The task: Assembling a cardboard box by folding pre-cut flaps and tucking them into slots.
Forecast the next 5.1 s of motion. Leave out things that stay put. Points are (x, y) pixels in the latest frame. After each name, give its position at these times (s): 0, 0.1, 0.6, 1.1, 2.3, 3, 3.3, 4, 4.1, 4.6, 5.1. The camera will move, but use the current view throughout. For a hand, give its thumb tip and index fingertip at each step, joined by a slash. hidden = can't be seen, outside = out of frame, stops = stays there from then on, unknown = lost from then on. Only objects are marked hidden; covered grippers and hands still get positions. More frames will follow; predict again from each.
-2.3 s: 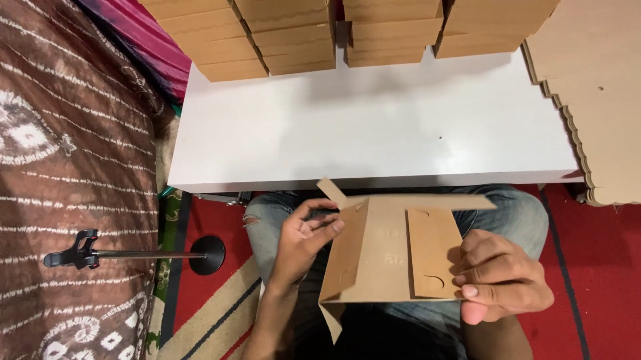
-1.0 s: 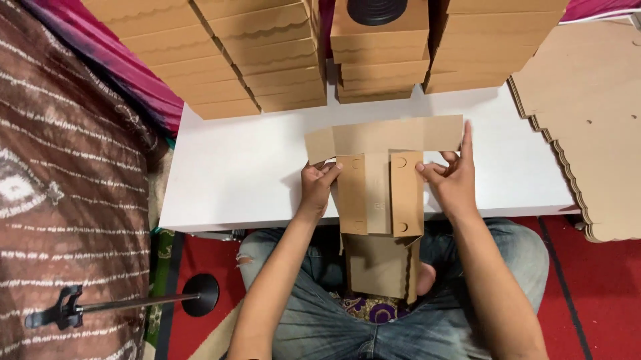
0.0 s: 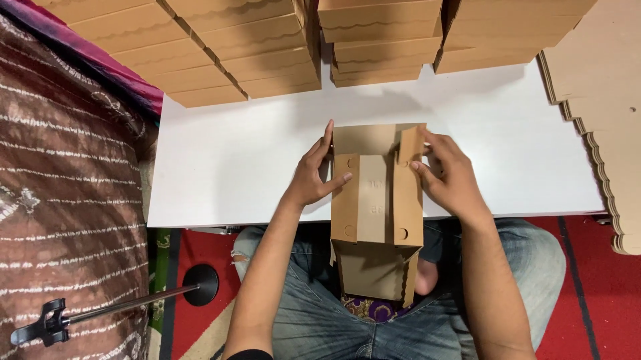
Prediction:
partly folded brown cardboard box: (376, 204) (377, 207) (374, 217) (376, 220) (375, 221) (381, 226) (383, 228) (382, 229) (381, 230) (377, 227) (369, 226)
left hand: (352, 176)/(332, 121) (351, 176)/(338, 124) (348, 166)/(342, 155) (331, 174)/(339, 173) (334, 177)/(362, 153) (388, 197)/(373, 164) (390, 197)/(377, 163) (370, 197)/(345, 160) (368, 196)/(344, 161) (336, 182)/(329, 170) (341, 200)/(326, 165)
right hand: (413, 165)/(420, 128) (416, 165)/(433, 123) (412, 172)/(413, 146) (413, 172)/(414, 169) (395, 187)/(398, 158) (391, 186)/(393, 161) (395, 184)/(395, 162) (409, 190)/(416, 156) (403, 195)/(415, 158) (420, 173)/(424, 165) (404, 199)/(408, 161)

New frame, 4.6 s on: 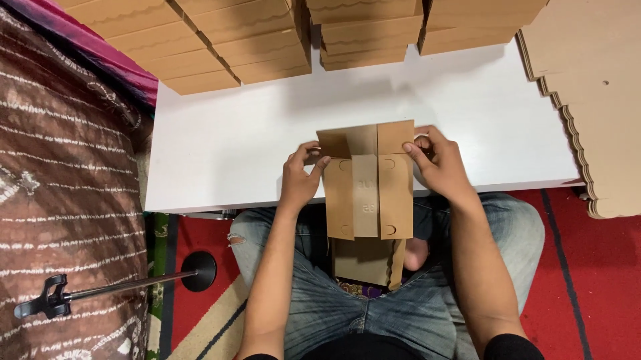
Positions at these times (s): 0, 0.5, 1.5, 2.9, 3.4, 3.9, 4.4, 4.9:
partly folded brown cardboard box: (367, 200) (359, 197) (357, 200) (353, 206) (355, 215) (354, 220) stops
left hand: (327, 158)/(320, 147) (331, 174)/(316, 141) (328, 170)/(319, 158) (332, 167)/(327, 171) (339, 175)/(340, 173) (340, 178)/(339, 179) (346, 177)/(342, 181) (347, 180)/(342, 183)
right hand: (406, 146)/(410, 139) (391, 171)/(393, 133) (383, 167)/(387, 152) (372, 158)/(382, 165) (365, 166)/(369, 174) (362, 177)/(361, 174) (361, 177)/(364, 178) (359, 178)/(363, 180)

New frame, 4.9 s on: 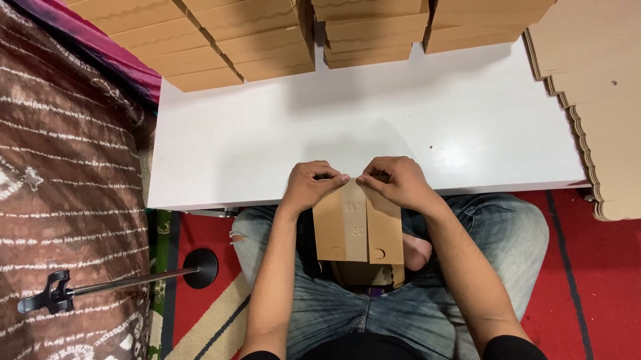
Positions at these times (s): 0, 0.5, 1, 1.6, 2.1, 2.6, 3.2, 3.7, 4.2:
partly folded brown cardboard box: (358, 223) (361, 212) (358, 204) (357, 201) (357, 207) (358, 211) (358, 212) (361, 206) (361, 204)
left hand: (349, 179)/(344, 182) (339, 162)/(338, 171) (320, 155)/(323, 169) (312, 151)/(315, 171) (337, 169)/(332, 176) (340, 179)/(341, 179) (342, 180)/(340, 181) (335, 165)/(337, 177) (334, 164)/(335, 175)
right hand: (361, 178)/(365, 180) (369, 162)/(377, 171) (385, 150)/(393, 163) (388, 146)/(396, 164) (371, 163)/(370, 169) (366, 172)/(367, 176) (361, 176)/(357, 175) (368, 165)/(368, 164) (375, 157)/(378, 162)

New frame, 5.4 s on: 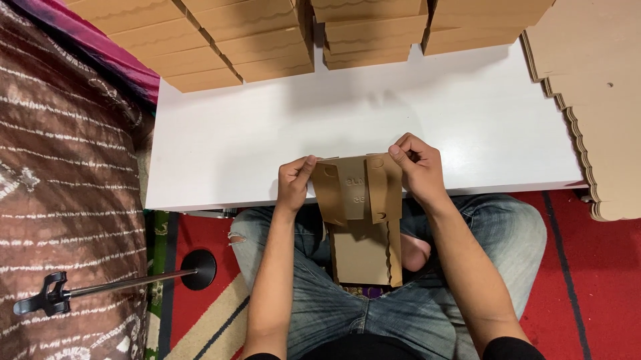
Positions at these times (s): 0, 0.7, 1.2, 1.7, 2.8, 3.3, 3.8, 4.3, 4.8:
left hand: (313, 154)/(326, 170) (334, 167)/(327, 174) (339, 177)/(340, 176) (343, 178)/(341, 179) (344, 173)/(343, 170) (322, 153)/(328, 164) (313, 151)/(319, 171) (306, 150)/(314, 167) (303, 149)/(316, 151)
right hand: (390, 143)/(396, 163) (368, 165)/(375, 173) (367, 171)/(364, 177) (364, 176)/(362, 180) (368, 170)/(368, 171) (383, 151)/(388, 145) (390, 144)/(397, 142) (388, 144)/(393, 156) (401, 140)/(401, 148)

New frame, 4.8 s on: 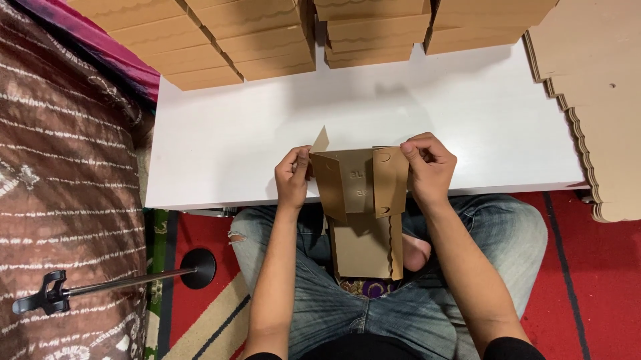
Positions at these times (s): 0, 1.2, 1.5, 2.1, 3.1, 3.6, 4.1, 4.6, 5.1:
left hand: (305, 148)/(317, 150) (326, 163)/(297, 131) (327, 162)/(308, 137) (327, 160)/(312, 140) (333, 165)/(314, 136) (314, 154)/(314, 144) (317, 151)/(315, 146) (309, 148)/(282, 141) (330, 163)/(322, 147)
right hand: (404, 139)/(404, 148) (394, 145)/(399, 135) (391, 148)/(402, 129) (381, 158)/(397, 122) (372, 161)/(402, 120) (386, 155)/(406, 119) (405, 135)/(410, 125) stops

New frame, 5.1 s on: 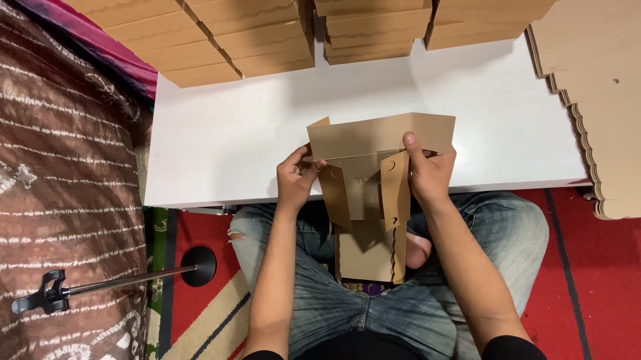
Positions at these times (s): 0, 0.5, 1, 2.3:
partly folded brown cardboard box: (365, 190) (360, 192) (359, 192) (357, 201)
left hand: (329, 160)/(321, 145) (320, 157)/(316, 163) (320, 156)/(315, 168) (307, 153)/(310, 172)
right hand: (407, 130)/(413, 125) (413, 135)/(467, 117) (409, 138)/(402, 130) (397, 146)/(392, 151)

